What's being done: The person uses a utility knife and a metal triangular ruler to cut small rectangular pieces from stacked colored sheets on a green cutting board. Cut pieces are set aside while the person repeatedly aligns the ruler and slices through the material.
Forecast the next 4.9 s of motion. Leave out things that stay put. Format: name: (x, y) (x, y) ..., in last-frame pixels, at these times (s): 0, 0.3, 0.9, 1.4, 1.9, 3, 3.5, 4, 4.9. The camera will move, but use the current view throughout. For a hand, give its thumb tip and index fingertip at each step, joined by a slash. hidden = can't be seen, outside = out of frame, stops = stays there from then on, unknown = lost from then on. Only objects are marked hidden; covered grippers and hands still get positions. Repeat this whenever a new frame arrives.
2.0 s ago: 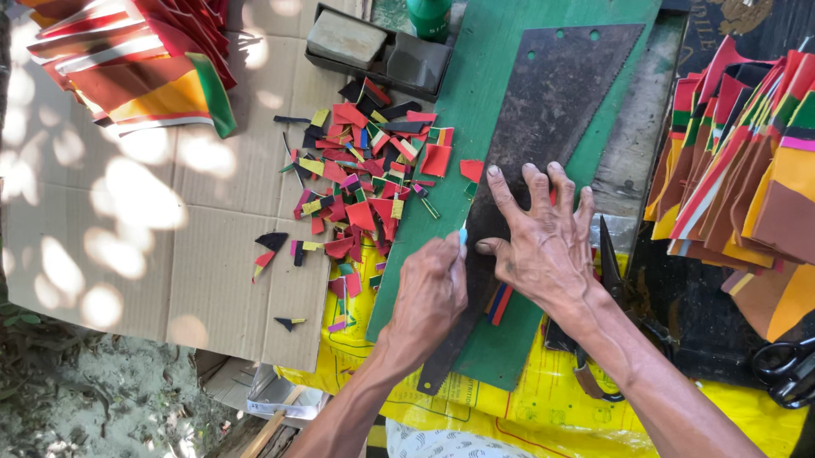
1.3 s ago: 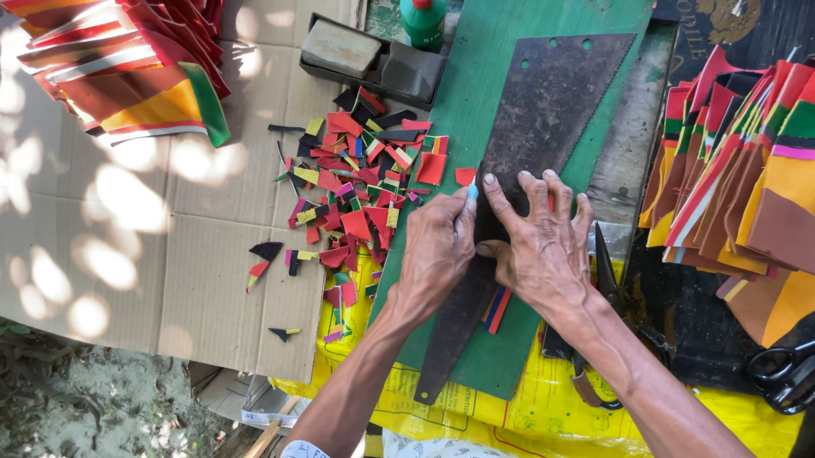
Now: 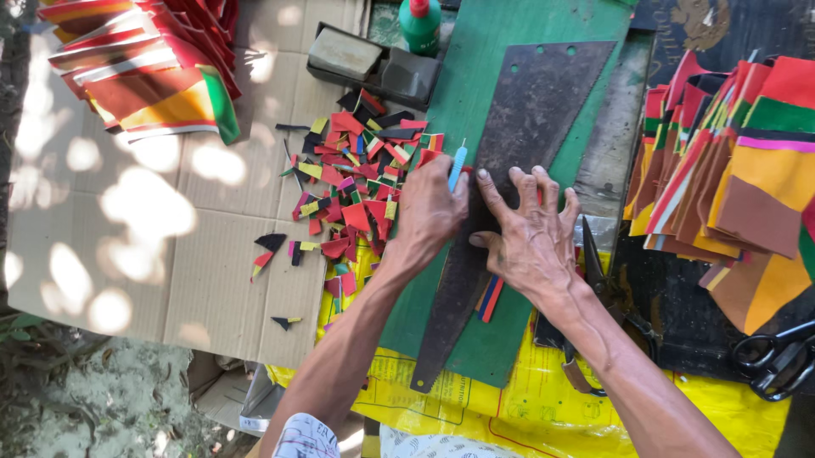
tapered metal saw blade (ruler): (516, 168) (514, 171) (450, 153) (437, 160) (443, 163) (493, 198) (505, 183) (497, 193) (497, 182)
light blue utility knife: (457, 169) (363, 231) (260, 322) (250, 295) (261, 296) (388, 389) (405, 378) (404, 380) (393, 380)
multicolored sheet piece with blue stripe: (489, 298) (489, 298) (477, 255) (500, 244) (515, 248) (450, 231) stops
left hand: (461, 163)/(448, 166) (381, 230)/(368, 238) (294, 314)/(284, 319) (281, 287)/(283, 281) (294, 288)/(298, 285) (415, 387)/(422, 375) (425, 371)/(429, 360) (426, 372)/(429, 355) (416, 373)/(423, 358)
right hand: (479, 242)/(482, 177) (473, 234)/(480, 179) (527, 246)/(527, 220) (552, 232)/(562, 210) (532, 289)/(524, 281) (516, 251)/(535, 220) (478, 249)/(497, 204) (488, 256)/(512, 201) (499, 297)/(497, 213)

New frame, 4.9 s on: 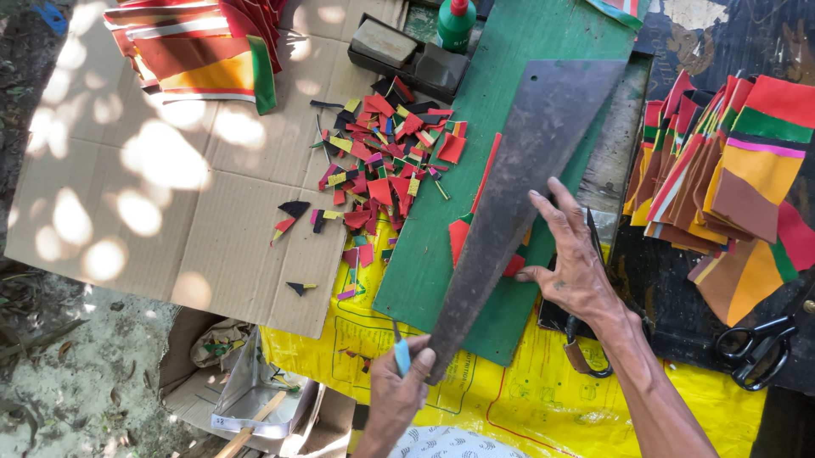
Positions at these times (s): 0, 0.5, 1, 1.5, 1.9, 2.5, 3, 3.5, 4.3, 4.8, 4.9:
tapered metal saw blade (ruler): (526, 176) (522, 156) (530, 177) (531, 174) (533, 173) (533, 172) (533, 174) (533, 175) (531, 182) stops
light blue utility knife: (402, 358) (393, 342) (410, 353) (414, 354) (414, 353) (413, 353) (413, 354) (414, 354) (413, 360) stops
multicolored sheet piece with blue stripe: (480, 210) (520, 233) (520, 224) stops
left hand: (428, 352)/(433, 341) (421, 345)/(430, 334) (436, 349)/(436, 348) (440, 348)/(441, 352) (440, 349)/(439, 354) (438, 349)/(439, 358) (437, 350)/(438, 358) (438, 351)/(439, 360) (437, 359)/(438, 367) stops
right hand: (518, 281)/(530, 195) (503, 279)/(521, 220) (518, 268)/(546, 198) (509, 277)/(523, 190) (511, 276)/(524, 189) (509, 277)/(524, 188) (510, 277)/(524, 190) (511, 277)/(525, 190) stops

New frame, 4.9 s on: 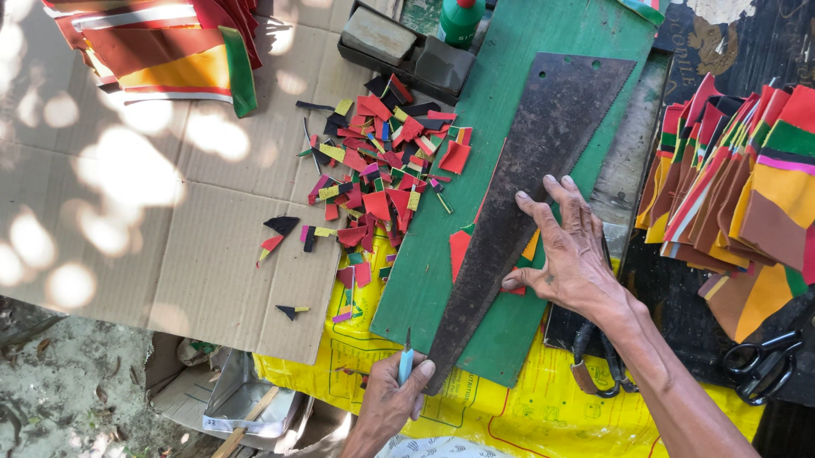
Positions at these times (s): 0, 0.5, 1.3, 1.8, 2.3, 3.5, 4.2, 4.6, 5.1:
tapered metal saw blade (ruler): (528, 179) (529, 180) (527, 178) (538, 177) (547, 161) (553, 153) (547, 153) (534, 151) (532, 153)
light blue utility knife: (406, 366) (407, 366) (403, 365) (367, 315) (491, 219) (486, 234) (458, 303) (404, 163) (431, 89)
left hand: (431, 364)/(431, 370) (431, 365)/(432, 372) (429, 362)/(430, 369) (379, 325)/(376, 298) (493, 227)/(494, 216) (484, 252)/(486, 239) (458, 318)/(455, 300) (405, 178)/(411, 174) (420, 77)/(426, 110)
right hand: (506, 288)/(521, 198) (502, 288)/(522, 200) (502, 291)/(523, 197) (497, 260)/(511, 190) (505, 253)/(512, 188) (499, 262)/(518, 184) (488, 258)/(515, 181) (483, 252)/(505, 167) (480, 255)/(502, 165)

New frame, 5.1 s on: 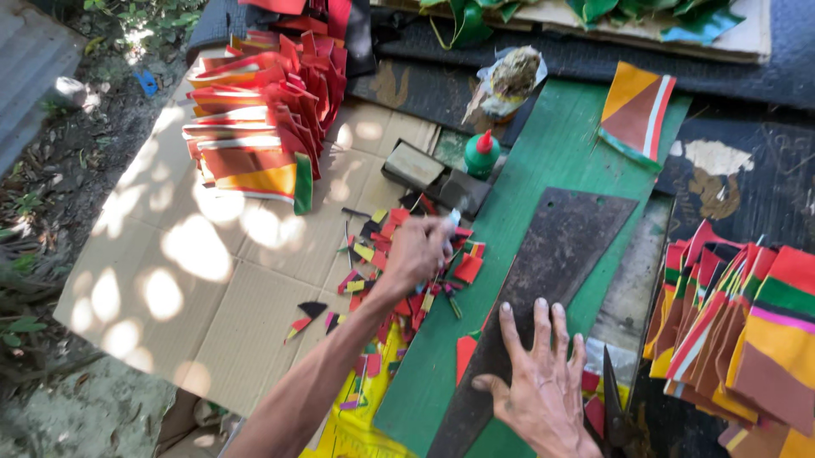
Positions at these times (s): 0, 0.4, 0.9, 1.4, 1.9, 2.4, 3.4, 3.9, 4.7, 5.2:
light blue utility knife: (452, 221) (451, 229) (434, 198) (459, 221) (456, 226) (479, 335) (491, 332) (489, 346) (454, 412) (492, 334)
left hand: (443, 212)/(445, 237) (444, 216)/(448, 239) (438, 213)/(434, 210) (446, 225)/(445, 218) (455, 222)/(455, 238) (479, 344)/(485, 331) (489, 339)/(490, 337) (487, 356)/(485, 360) (450, 430)/(452, 422) (488, 342)/(491, 337)
right hand: (478, 379)/(505, 296) (480, 382)/(503, 299) (478, 375)/(505, 294) (479, 376)/(502, 294) (479, 376)/(505, 296) (486, 377)/(510, 308) (496, 381)/(511, 316) (496, 386)/(515, 317) (489, 382)/(514, 317) (497, 385)/(511, 318)

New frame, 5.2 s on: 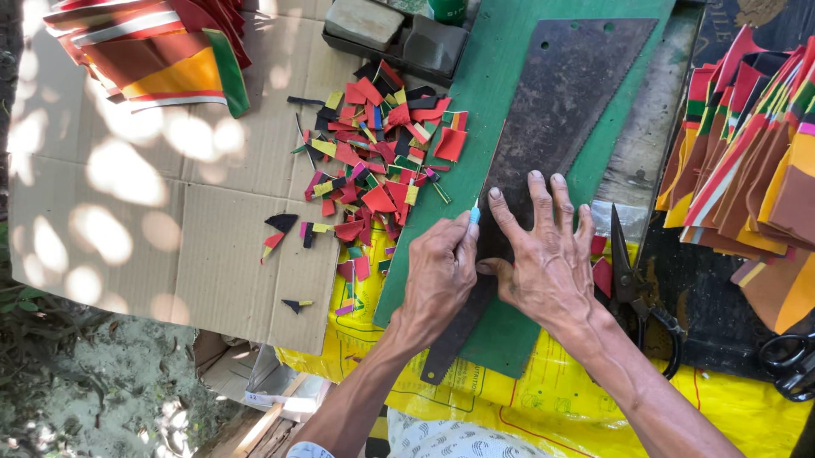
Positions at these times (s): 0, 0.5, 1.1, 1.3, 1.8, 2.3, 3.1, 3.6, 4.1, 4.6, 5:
light blue utility knife: (474, 218) (473, 217) (474, 226) (472, 231) (441, 307) (412, 209) (461, 226) (463, 224) (457, 246) (443, 216) (395, 318)
red offcut with green tip: (454, 238) (454, 238) (454, 238) (454, 238) (454, 238) (454, 238) (454, 238) (454, 238) (454, 238) (458, 227) (294, 145)
left hand: (471, 228)/(473, 222) (472, 224)/(474, 221) (470, 245)/(469, 250) (467, 248)/(468, 253) (443, 314)/(444, 307) (420, 206)/(412, 213) (465, 237)/(467, 224) (466, 232)/(471, 233) (457, 259)/(455, 267) (455, 219)/(443, 215) (418, 328)/(397, 333)

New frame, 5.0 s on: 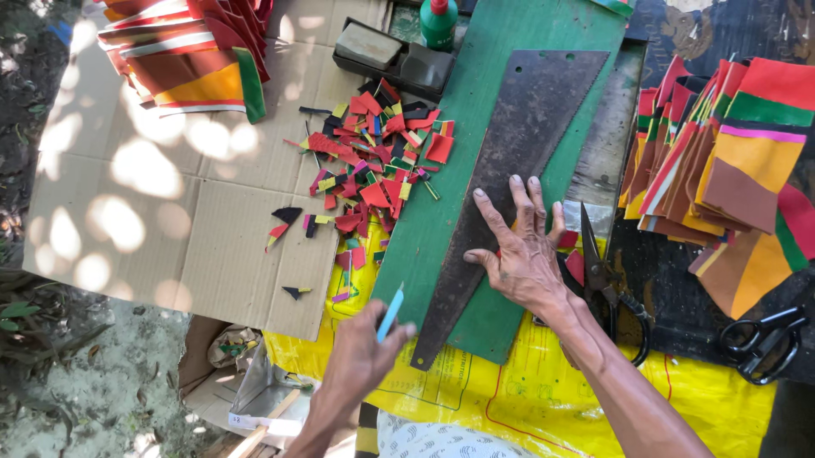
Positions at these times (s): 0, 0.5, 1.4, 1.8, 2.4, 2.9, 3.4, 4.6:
tapered metal saw blade (ruler): (512, 168) (455, 138) (445, 121) (449, 130) (470, 122) (506, 182) (503, 174) (506, 164)
light blue utility knife: (390, 316) (240, 269) (239, 218) (266, 246) (357, 281) (395, 359) (402, 353) (403, 346)
left hand: (411, 326)/(391, 331) (281, 267)/(270, 270) (275, 223)/(280, 216) (304, 255)/(313, 252) (388, 284)/(396, 285) (422, 356)/(426, 351) (428, 349)/(431, 355) (431, 342)/(431, 361)
right hand: (467, 256)/(479, 195) (499, 243)/(480, 214) (539, 280)/(546, 255) (471, 314)/(493, 267) (458, 293)/(483, 259) (497, 253)/(522, 219) (474, 239)/(485, 197) (474, 232)/(484, 190)

